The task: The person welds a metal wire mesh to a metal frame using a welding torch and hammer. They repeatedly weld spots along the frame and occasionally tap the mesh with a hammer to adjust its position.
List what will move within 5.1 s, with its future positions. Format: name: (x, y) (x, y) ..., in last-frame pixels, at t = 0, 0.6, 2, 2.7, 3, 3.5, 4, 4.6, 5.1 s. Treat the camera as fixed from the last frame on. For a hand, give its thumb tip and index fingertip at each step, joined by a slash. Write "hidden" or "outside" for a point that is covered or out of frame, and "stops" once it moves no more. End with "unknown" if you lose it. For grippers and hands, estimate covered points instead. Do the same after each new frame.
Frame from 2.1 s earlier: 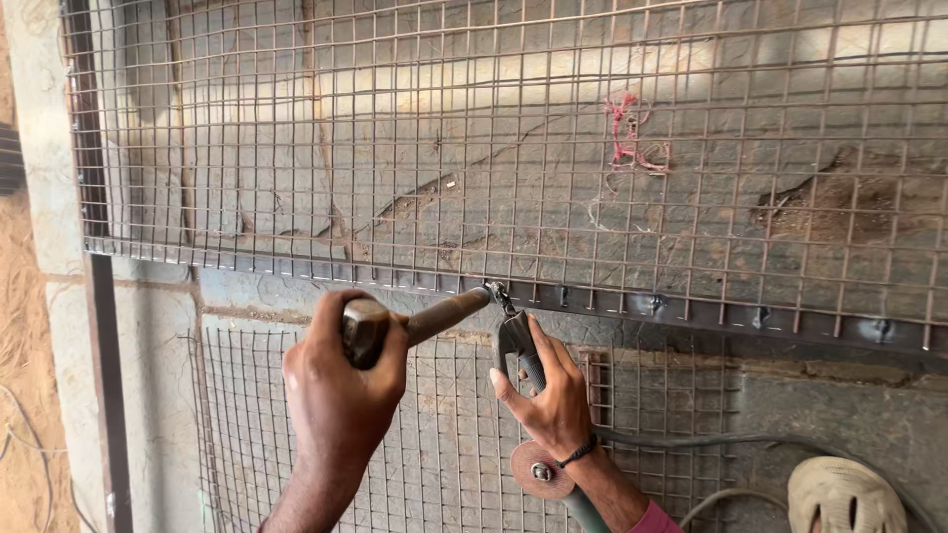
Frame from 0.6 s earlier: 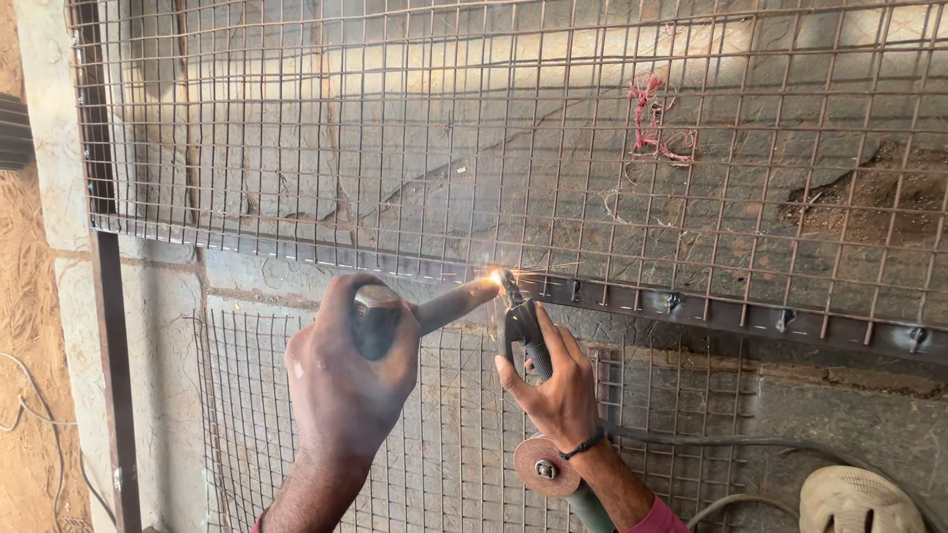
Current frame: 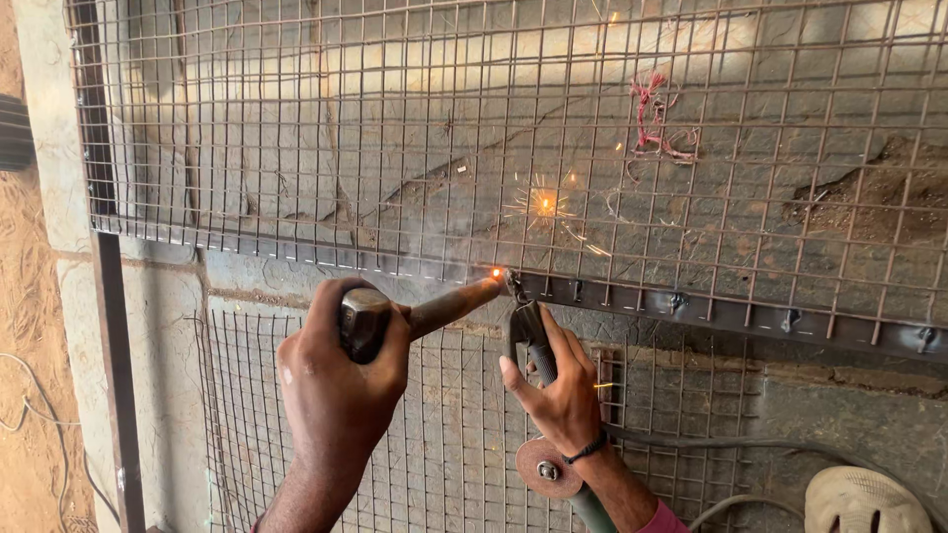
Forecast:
wooden-handled hammer: (415, 317) (411, 314) (382, 319) (410, 312) (413, 309) (380, 280) (408, 264) (417, 254) (422, 238)
black welding electrode holder with cable: (529, 333) (525, 331) (533, 342) (530, 327) (548, 333) (572, 380) (574, 389) (536, 341) (530, 335)
left hand: (395, 307)/(377, 297) (393, 308)/(375, 296) (384, 310)/(369, 299) (395, 303)/(374, 295) (397, 294)/(375, 285) (360, 259)/(340, 256) (386, 239)/(365, 244) (410, 221)/(388, 220) (422, 213)/(404, 218)
right hand: (502, 366)/(542, 308) (495, 360)/(539, 296) (500, 357)/(537, 307) (501, 359)/(542, 306) (522, 368)/(564, 314) (551, 420)/(592, 351) (552, 424)/(592, 357) (508, 376)/(548, 314) (502, 362)/(541, 306)

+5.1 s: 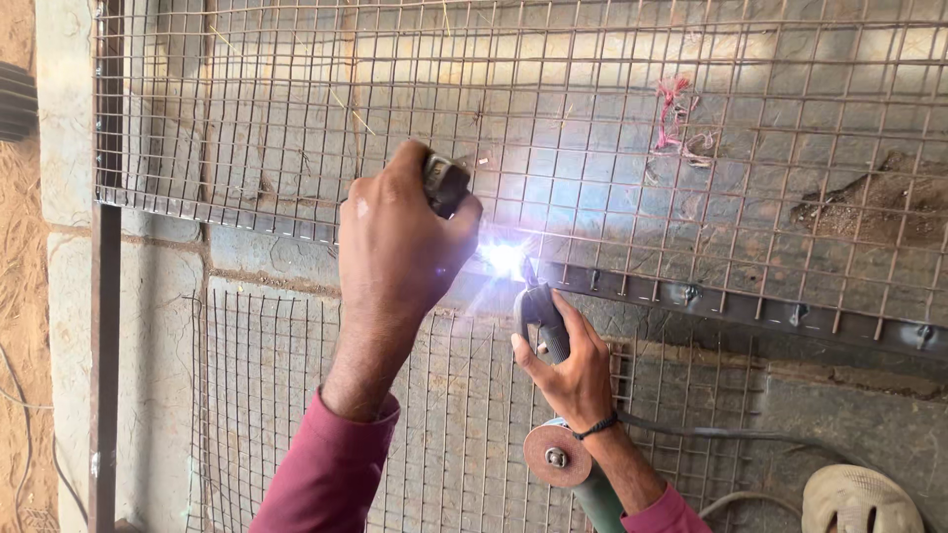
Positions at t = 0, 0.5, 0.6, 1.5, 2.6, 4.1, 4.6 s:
wooden-handled hammer: (456, 207) (456, 209) (455, 206) (442, 200) (448, 205) (463, 197) (588, 277)
black welding electrode holder with cable: (541, 315) (547, 312) (547, 310) (549, 327) (542, 311) outside outside
right hand: (515, 339)/(550, 289) (523, 339)/(557, 290) (521, 341)/(556, 291) (522, 338)/(557, 294) (512, 337)/(558, 286) (895, 507)/(895, 440) outside

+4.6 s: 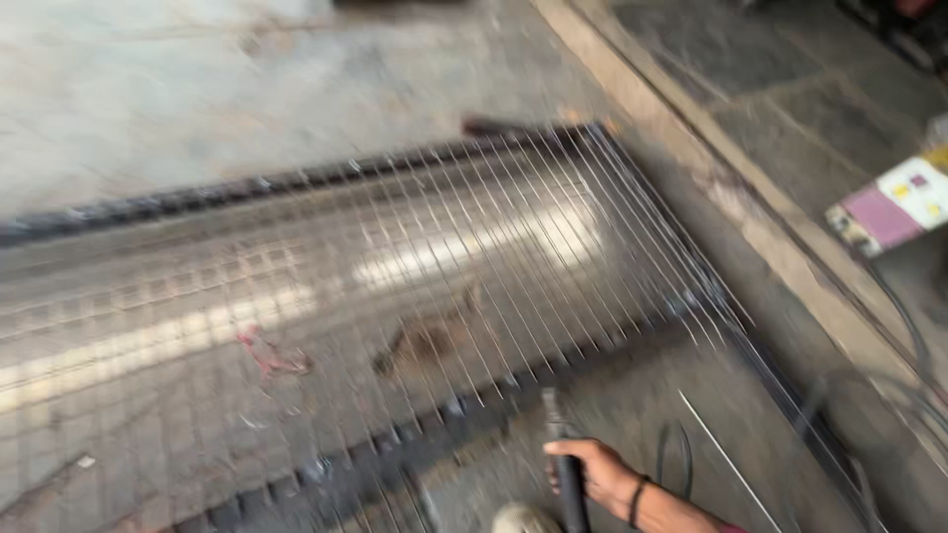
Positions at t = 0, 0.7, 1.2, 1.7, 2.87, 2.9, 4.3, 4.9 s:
wooden-handled hammer: (264, 497) (415, 491) (412, 453) (412, 453) (412, 453) (412, 453) (412, 453) (424, 458)
black welding electrode holder with cable: (564, 462) (632, 446) (751, 453) (768, 503) (569, 452) (566, 455) (550, 474) hidden
long gray welding rod: (730, 462) (730, 462) (730, 462) (720, 435) (483, 411) (477, 415) (348, 468) (447, 236)
right hand: (552, 429)/(548, 439) (616, 444)/(611, 440) (731, 431)/(731, 432) (750, 485)/(749, 479) (562, 458)/(547, 453) (559, 461)/(545, 457) (558, 483)/(527, 466) (575, 394)/(556, 372)

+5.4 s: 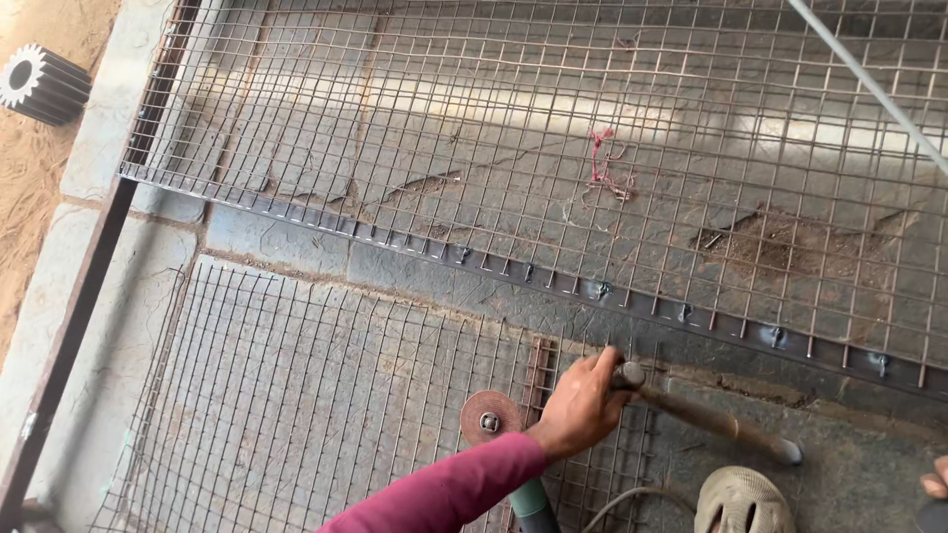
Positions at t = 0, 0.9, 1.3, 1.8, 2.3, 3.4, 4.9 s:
wooden-handled hammer: (684, 409) (336, 209) (364, 215) (359, 206) (327, 197) (353, 176) (387, 168)
black welding electrode holder with cable: hidden (884, 475) (878, 501) hidden hidden (817, 364) (498, 451)
long gray welding rod: (889, 104) hidden hidden hidden hidden (654, 223) (504, 311)
left hand: (628, 389)/(618, 362) (326, 202)/(333, 190) (352, 198)/(355, 215) (363, 197)/(358, 212) (316, 174)/(295, 192) (349, 156)/(340, 167) (376, 172)/(376, 178)
right hand: (935, 432)/(929, 395) (844, 442)/(861, 407) (844, 450)/(864, 415) unknown

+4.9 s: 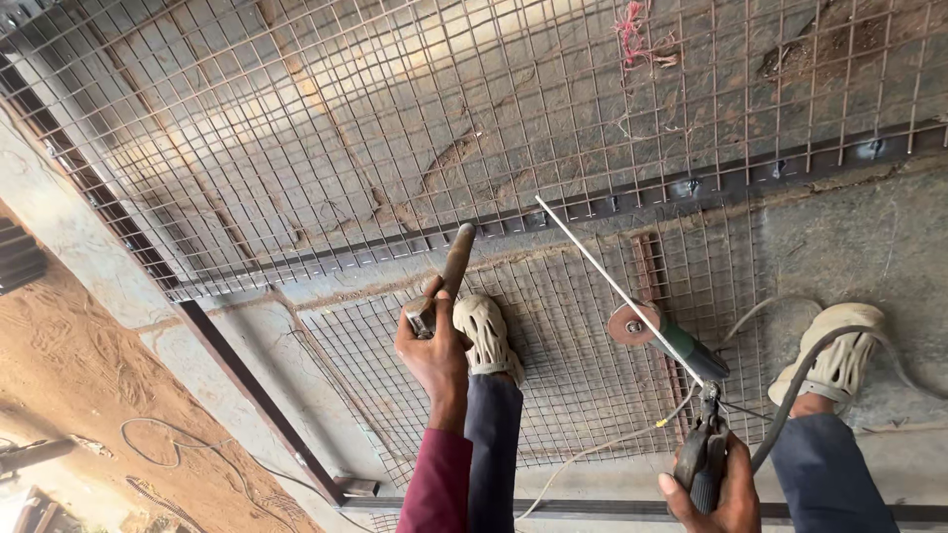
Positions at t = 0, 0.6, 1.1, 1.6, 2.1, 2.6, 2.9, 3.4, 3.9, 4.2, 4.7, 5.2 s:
wooden-handled hammer: (447, 284) (457, 303) (457, 309) (457, 309) (459, 304) (458, 307) (457, 306) (457, 304) (456, 301) (451, 308) (459, 296) (458, 297)
black welding electrode holder with cable: (704, 452) (642, 441) (633, 426) (661, 426) (636, 430) (630, 426) (628, 426) (629, 423) stops
long gray welding rod: (621, 292) (556, 314) (554, 314) (558, 312) (556, 308) (549, 308) stops
left hand: (440, 296)/(439, 291) (449, 326)/(455, 332) (451, 326)/(454, 318) (443, 326)/(448, 331) (445, 329)/(448, 335) (442, 329)/(448, 336) (443, 329)/(446, 336) (442, 327)/(445, 334) (444, 325)/(447, 329) stops
right hand: (665, 478)/(704, 433) (616, 466)/(653, 407) (608, 453)/(645, 396) (651, 451)/(646, 397) (615, 470)/(644, 398) (611, 464)/(641, 389) (610, 464)/(640, 388) (610, 461)/(638, 387) (610, 459)/(637, 387) stops

